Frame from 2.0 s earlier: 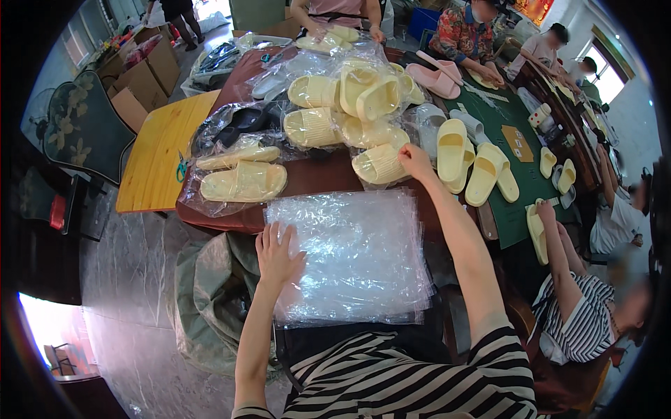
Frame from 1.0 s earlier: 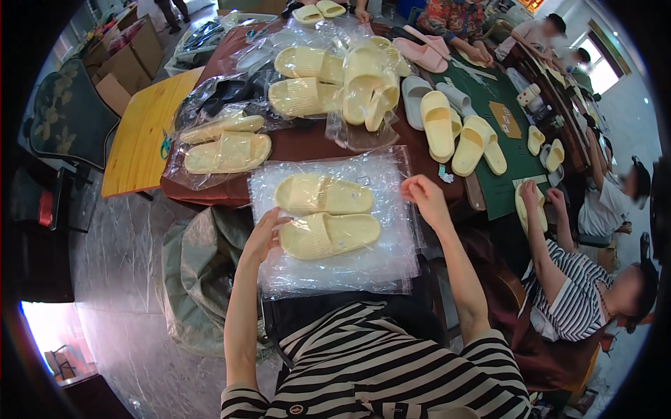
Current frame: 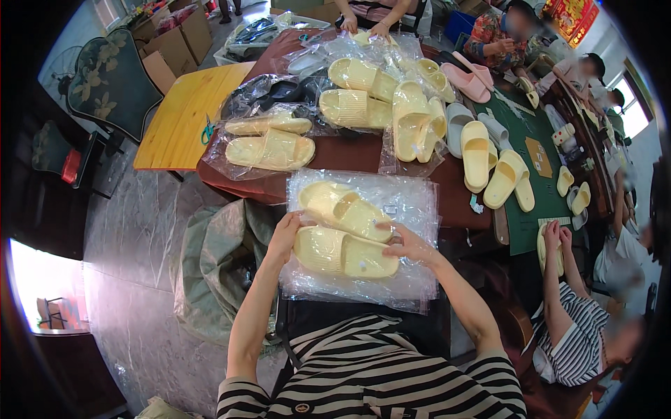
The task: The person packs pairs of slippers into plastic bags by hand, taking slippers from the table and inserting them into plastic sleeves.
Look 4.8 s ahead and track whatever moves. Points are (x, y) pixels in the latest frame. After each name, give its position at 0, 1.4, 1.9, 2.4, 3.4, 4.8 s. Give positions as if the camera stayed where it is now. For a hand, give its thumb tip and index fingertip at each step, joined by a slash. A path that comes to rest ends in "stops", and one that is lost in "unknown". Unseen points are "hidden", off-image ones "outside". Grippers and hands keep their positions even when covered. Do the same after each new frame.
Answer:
pair of yellow slippers: (344, 230) (510, 175) (497, 159) (497, 160) (528, 202) (528, 202)
clear plastic bag: (348, 230) (364, 235) stops
left hand: (298, 217)/(305, 211) (338, 235)/(330, 206) (340, 240)/(333, 211) unknown
right hand: (383, 253)/(378, 227) (513, 203)/(516, 197) (498, 178)/(507, 172) (488, 187)/(500, 167) (367, 282)/(357, 263) (449, 102)/(439, 94)

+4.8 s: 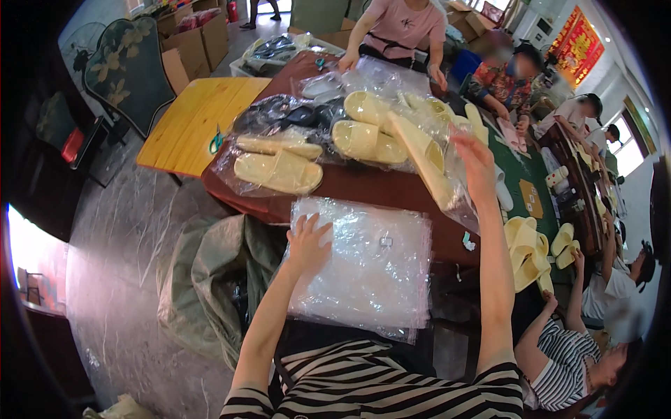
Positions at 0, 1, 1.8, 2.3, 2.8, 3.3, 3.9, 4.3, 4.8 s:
pair of yellow slippers: (425, 157) (354, 240) (344, 247) (344, 250) (338, 251) (340, 252) (403, 268) (413, 274) (416, 273)
clear plastic bag: (435, 168) (356, 241) (345, 249) (355, 254) (359, 258) (365, 259) (366, 266) (374, 267) (404, 273)
left hand: (328, 246)/(329, 225) (306, 229)/(308, 219) (306, 219)/(312, 223) (301, 222)/(300, 225) (293, 222)/(294, 227) (297, 224)/(298, 226) (299, 229)/(298, 225) (299, 228)/(294, 206) (305, 221)/(310, 198)
right hand: (459, 146)/(451, 138) (365, 274)/(373, 255) (374, 267)/(370, 247) (414, 260)/(413, 248) (369, 269)/(375, 244) (380, 272)/(379, 248) (435, 289)/(442, 277) (441, 299)/(451, 287) (447, 297)/(452, 284)

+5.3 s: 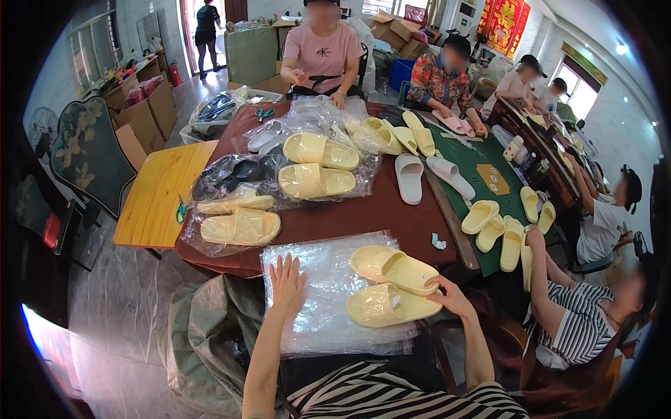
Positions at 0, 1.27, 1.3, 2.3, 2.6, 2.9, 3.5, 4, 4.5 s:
pair of yellow slippers: (393, 286) (334, 255) (333, 263) (395, 292) (393, 291) (409, 252) (439, 197) (431, 197) (428, 199)
left hand: (303, 277)/(296, 260) (309, 288)/(306, 266) stops
right hand: (429, 299)/(427, 287) (398, 268)/(399, 252) (385, 273)/(383, 258) (427, 302)/(427, 290) (430, 298)/(430, 290) (440, 273)/(443, 267) (449, 214)/(452, 215) (428, 226)/(432, 211) (349, 257)/(340, 245)

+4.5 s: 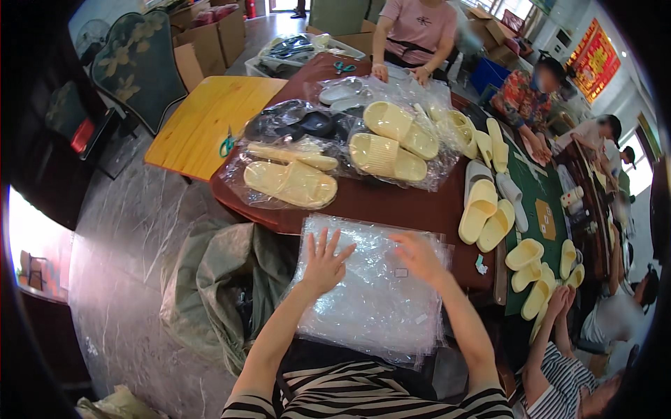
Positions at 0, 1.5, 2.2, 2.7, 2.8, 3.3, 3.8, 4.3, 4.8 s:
pair of yellow slippers: (290, 176) (286, 171) (352, 195) (394, 273) (395, 274) (371, 280) (372, 281) (363, 276) (364, 273)
clear plastic bag: (284, 179) (279, 172) (356, 198) (387, 266) (388, 267) (371, 280) (371, 283) (363, 278) (364, 275)
left hand: (342, 265)/(353, 245) (313, 192)/(314, 182) (286, 230)/(288, 209) (316, 239)/(325, 221) (314, 235)/(325, 224) (327, 240)/(319, 221) (318, 279)/(314, 250) (310, 286)/(313, 252) (313, 288)/(322, 246)
right hand: (398, 252)/(393, 237) (369, 265)/(365, 247) (419, 223)/(394, 215) (457, 284)/(436, 274) (447, 295)/(437, 279) (420, 312)/(422, 292) (413, 312)/(410, 297) (402, 295)/(402, 274) (404, 278)/(407, 250)

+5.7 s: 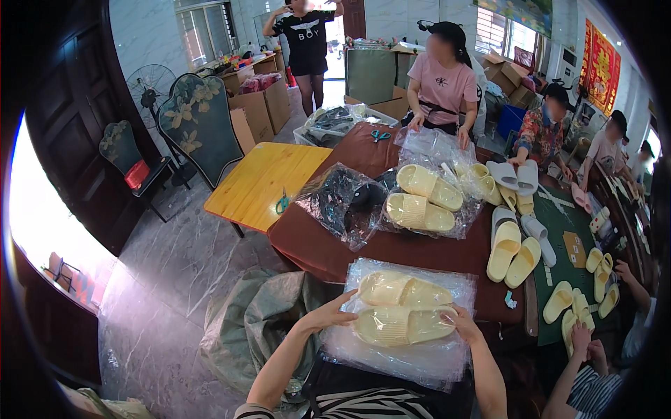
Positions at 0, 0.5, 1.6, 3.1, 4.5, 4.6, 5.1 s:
pair of yellow slippers: (405, 309) (416, 308) (414, 312) (421, 317) (478, 328) (491, 323) (531, 256)
clear plastic bag: (403, 311) (408, 313) (404, 316) (406, 320) (413, 320) (404, 323) (404, 323)
left hand: (358, 317)/(356, 291) (347, 333)/(349, 299) (339, 324)/(337, 313) (370, 290)/(368, 275) (372, 302)/(378, 283) (373, 307)/(379, 284) (372, 313)/(375, 286)
right hand: (443, 313)/(439, 309) (453, 315)/(450, 307) (449, 321)/(447, 308) (453, 326)/(452, 312) (503, 342)/(503, 336) (514, 343)/(515, 337) (534, 281)/(534, 279)

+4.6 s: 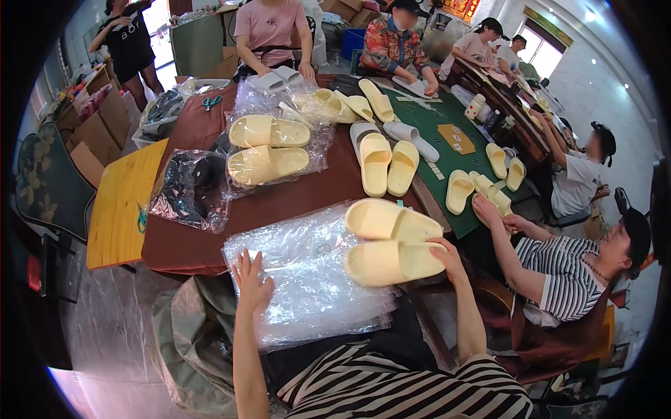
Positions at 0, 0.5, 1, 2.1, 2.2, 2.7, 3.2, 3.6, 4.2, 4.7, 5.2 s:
pair of yellow slippers: (393, 242) (406, 159) (400, 150) stops
bagged pair of black slippers: (195, 188) (195, 188) (195, 188) (195, 188) (195, 188) (190, 186) (196, 223) (206, 216) (215, 216) (287, 277) (291, 281)
left hand: (268, 280)/(260, 255) (270, 287)/(257, 259) (271, 286)/(255, 259) (223, 231)/(204, 217) (218, 226)/(198, 212) (193, 223)/(183, 209) (206, 258)/(192, 239) (249, 287)/(245, 272) (236, 275)/(241, 266) (231, 269)/(238, 262) (246, 275)/(239, 272)
right hand: (430, 250)/(427, 243) (421, 182)/(421, 180) (361, 202)/(364, 184) (289, 273)/(278, 259) (289, 273)/(277, 260) (289, 272)/(280, 261) (203, 223)/(217, 222) (213, 230)/(222, 207) (296, 227)/(287, 193) (362, 293)/(352, 264) (375, 269)/(369, 259)

